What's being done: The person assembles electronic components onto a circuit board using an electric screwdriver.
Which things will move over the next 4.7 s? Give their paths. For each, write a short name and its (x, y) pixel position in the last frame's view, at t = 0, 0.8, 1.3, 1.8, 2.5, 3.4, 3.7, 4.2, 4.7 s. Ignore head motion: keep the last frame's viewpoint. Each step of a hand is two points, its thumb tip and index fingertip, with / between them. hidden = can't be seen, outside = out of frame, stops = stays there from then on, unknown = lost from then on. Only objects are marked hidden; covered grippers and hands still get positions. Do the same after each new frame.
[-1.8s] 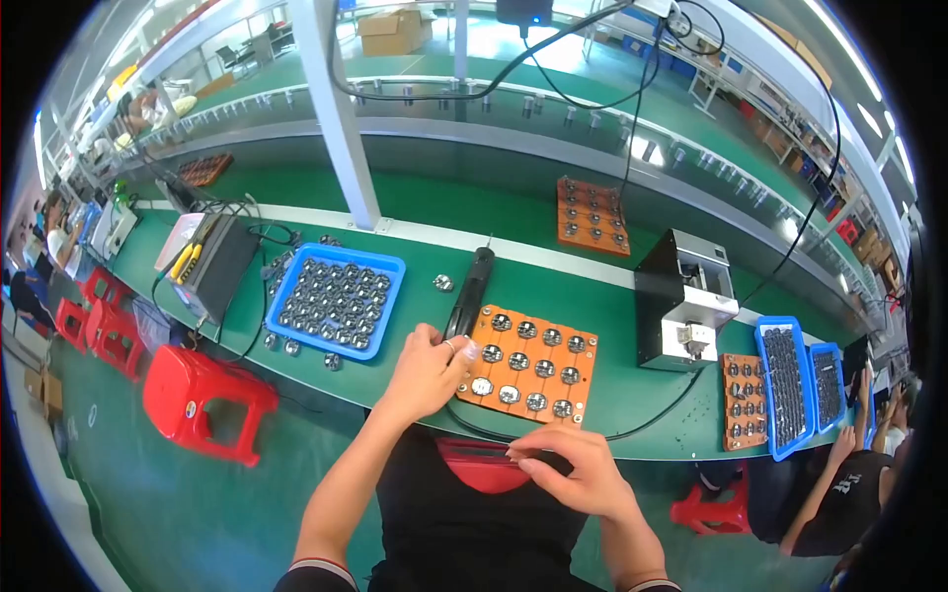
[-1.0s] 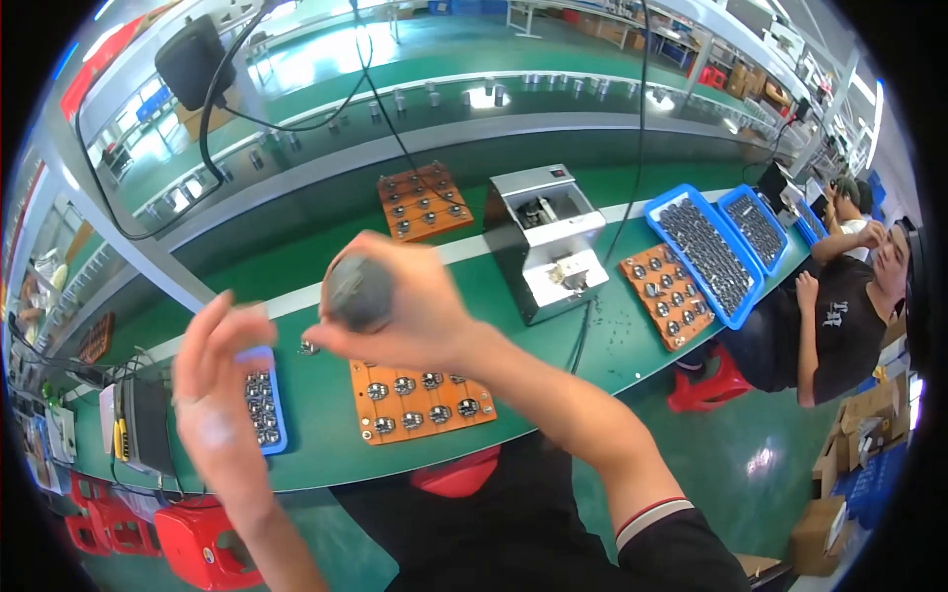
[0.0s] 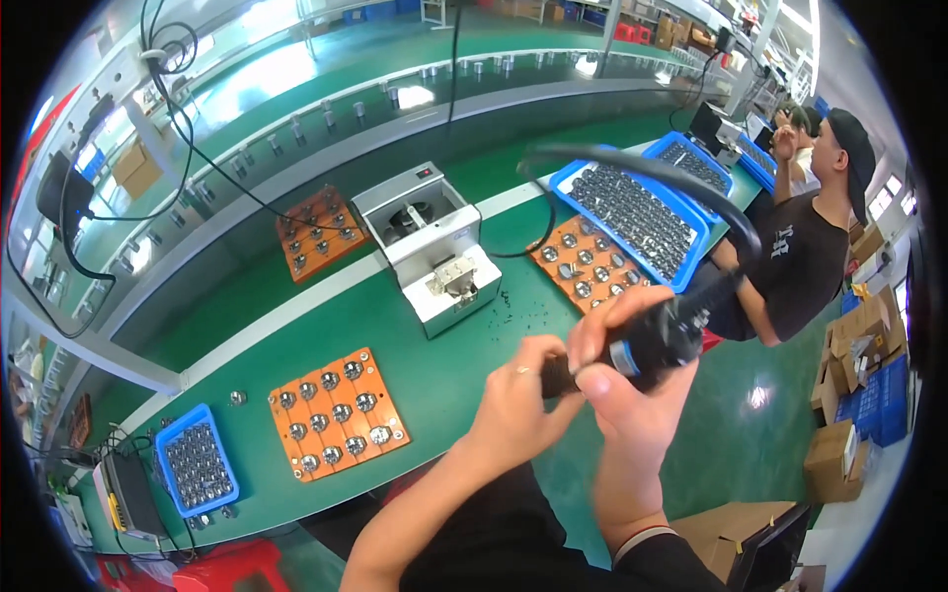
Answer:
black electric screwdriver: (619, 352) (591, 312) (617, 405) (593, 364) (521, 203) (521, 223) (500, 259) (484, 276) (446, 319)
left hand: (574, 394)/(561, 351) (588, 381)/(567, 353) (584, 452)/(580, 411) (546, 431)/(534, 384) (295, 442)/(267, 418) (324, 447)/(281, 412) (372, 446)/(309, 408) (318, 462)/(283, 423) (292, 422)/(278, 399)
right hand: (579, 371)/(617, 309) (570, 299)/(575, 278) (568, 446)/(583, 400) (551, 380)/(572, 333) (485, 213)/(507, 179) (522, 187)/(521, 170) (515, 219)/(511, 193) (506, 247)/(506, 215) (462, 289)/(477, 262)

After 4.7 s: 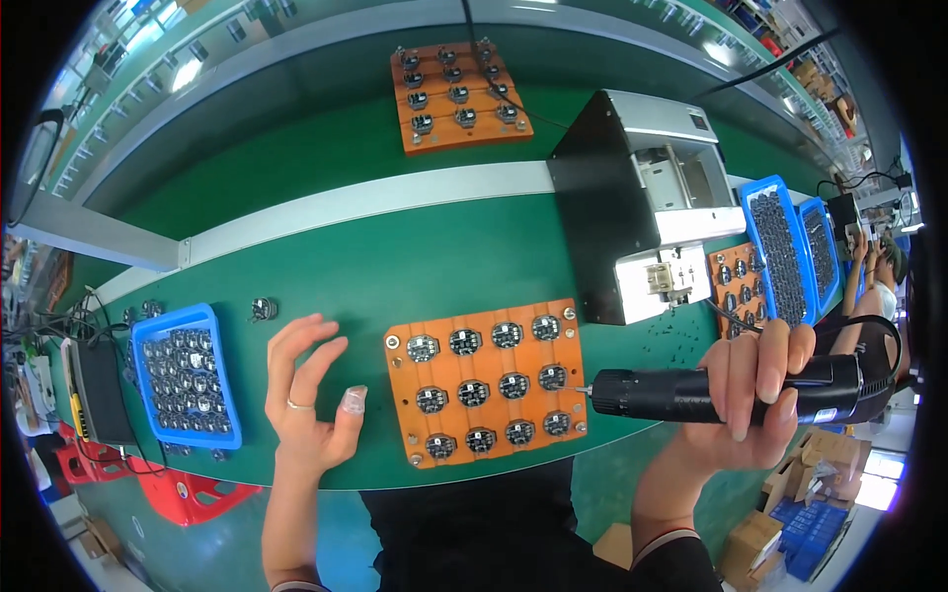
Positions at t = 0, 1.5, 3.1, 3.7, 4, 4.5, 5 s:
black electric screwdriver: (723, 394) (492, 350) (387, 386) (386, 398) (765, 446) (841, 331) (832, 320)
left hand: (356, 386)/(342, 345) (405, 396)/(408, 353) (409, 395)/(410, 354) (414, 391)/(410, 350) (415, 387)/(414, 351) (333, 371)/(318, 323) (335, 368)/(314, 320)
right hand: (786, 398)/(796, 357) (527, 344)/(579, 274) (369, 397)/(430, 336) (361, 401)/(379, 331) (843, 499)/(866, 437) (845, 305)/(868, 286) (817, 298)/(842, 278)

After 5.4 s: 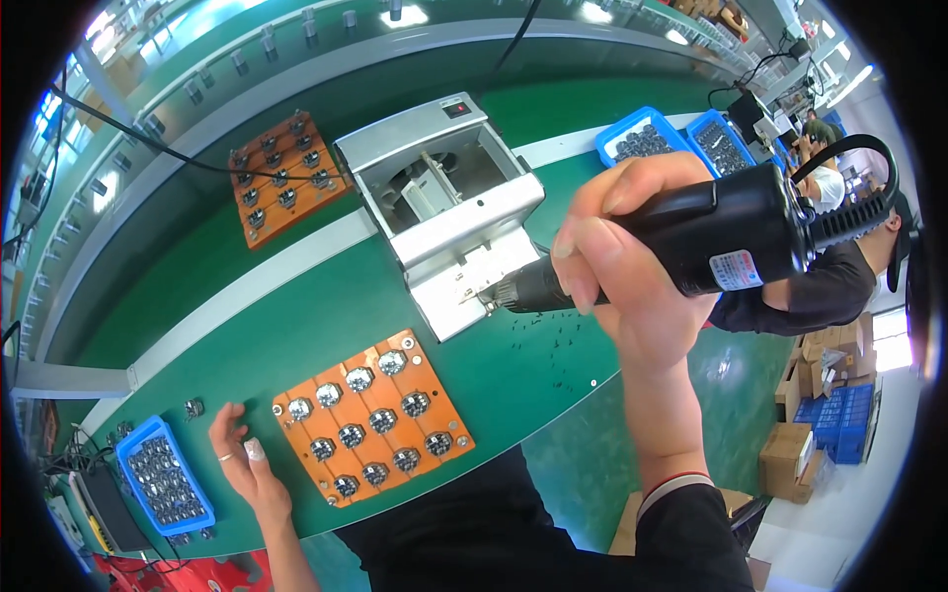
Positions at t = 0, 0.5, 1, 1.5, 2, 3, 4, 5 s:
black electric screwdriver: (647, 255) (661, 248) (646, 245) (626, 258) (687, 278) (656, 247) (655, 263) (558, 451)
left hand: (251, 442)/(229, 407) (252, 440)/(230, 405) (252, 441)/(229, 406) (253, 437)/(230, 402) (256, 436)/(232, 403) (254, 436)/(230, 404) (255, 440)/(228, 408) (399, 513)/(386, 482)
right hand: (583, 229)/(623, 188) (629, 212)/(662, 174) (593, 218)/(630, 174) (616, 195)/(613, 185) (678, 227)/(694, 197) (590, 209)/(614, 180) (653, 215)/(662, 174) (594, 472)/(620, 413)

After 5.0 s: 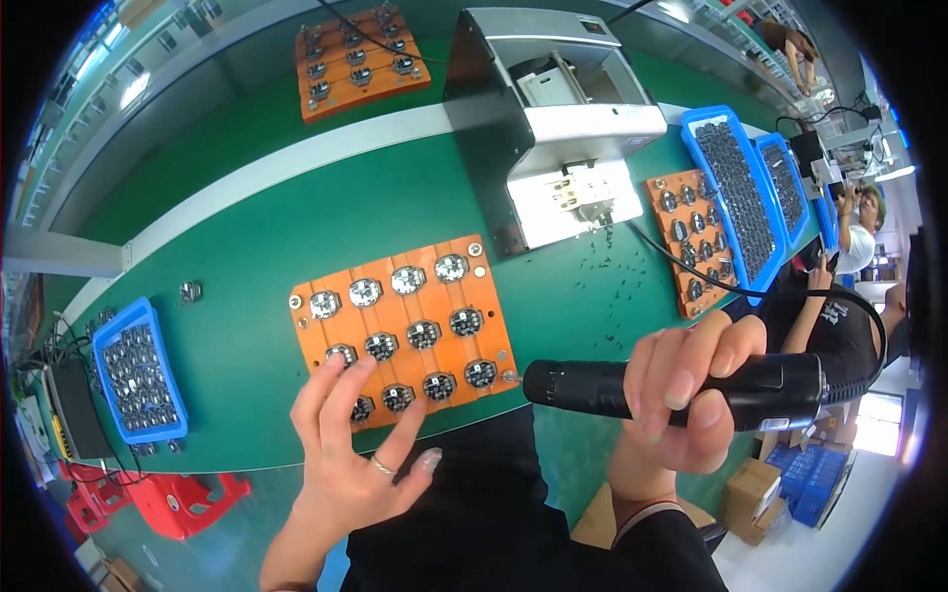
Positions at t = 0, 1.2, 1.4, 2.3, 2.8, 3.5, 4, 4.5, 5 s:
black electric screwdriver: (670, 391) (513, 461) (474, 462) (365, 466) (354, 483) (333, 499) (333, 500) (328, 500) (313, 499)
left hand: (414, 452)/(412, 411) (376, 452)/(360, 414) (374, 452)/(358, 415) (371, 443)/(355, 413) stops
right hand: (720, 414)/(729, 360) (564, 532)/(637, 445) (511, 540)/(589, 459) (366, 519)/(415, 471) (351, 536)/(394, 500) (325, 547)/(367, 524) (321, 549)/(376, 528) (320, 541)/(362, 523) (306, 523)/(330, 502)

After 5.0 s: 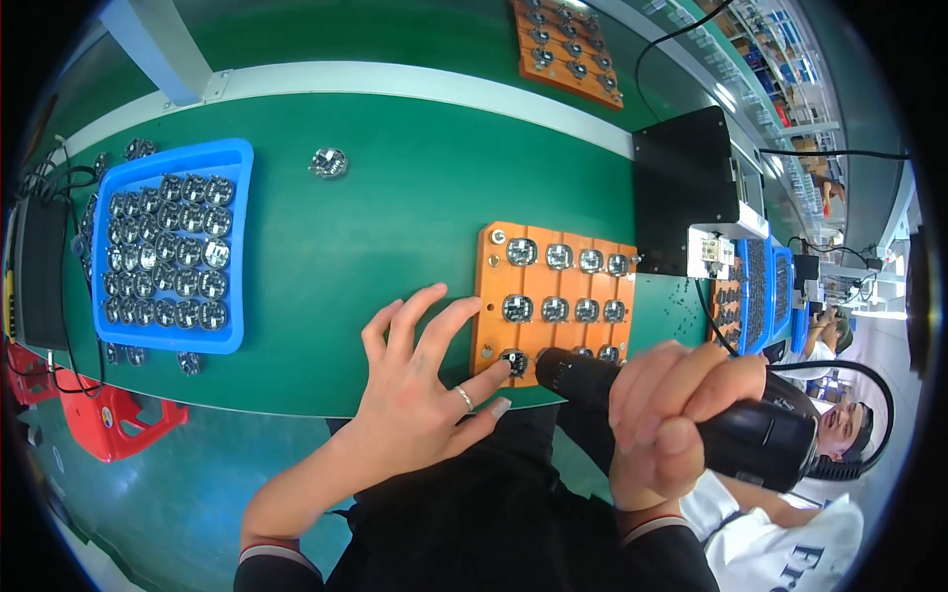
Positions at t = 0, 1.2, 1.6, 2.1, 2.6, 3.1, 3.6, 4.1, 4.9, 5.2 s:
black electric screwdriver: (671, 414) (644, 425) (841, 358) (825, 310) (821, 306) (808, 301) (822, 299) (802, 262) (817, 298) (821, 298)
left hand: (486, 404)/(499, 371) (465, 388)/(474, 361) (450, 381)/(466, 360) (440, 381)/(448, 359) (439, 379)/(447, 360) (436, 373)/(451, 354) unknown
right hand: (645, 446)/(705, 405) (569, 424)/(614, 399) (850, 342)/(860, 336) (818, 279)/(829, 278) (809, 274)/(822, 273) (808, 270)/(813, 264) (819, 267)/(828, 262) (800, 242)/(798, 239) (818, 267)/(828, 262) (819, 268)/(829, 263)

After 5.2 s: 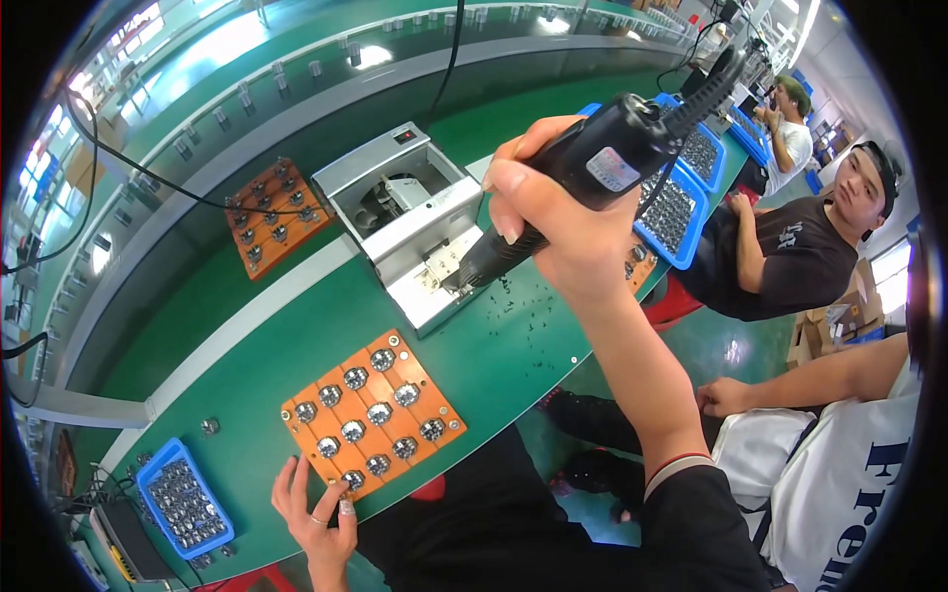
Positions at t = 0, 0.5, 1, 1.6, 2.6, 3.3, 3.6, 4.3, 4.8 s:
black electric screwdriver: (560, 192) (499, 177) (531, 181) (541, 183) (624, 239) (622, 214) (611, 210) (597, 200) (578, 193)
right hand: (503, 175)/(520, 144) (442, 177)/(452, 157) (471, 168)/(484, 146) (473, 177)/(492, 154) (581, 226)/(610, 198) (552, 208)/(587, 171) (535, 205)/(572, 164) (520, 200)/(552, 161) (503, 202)/(531, 162)

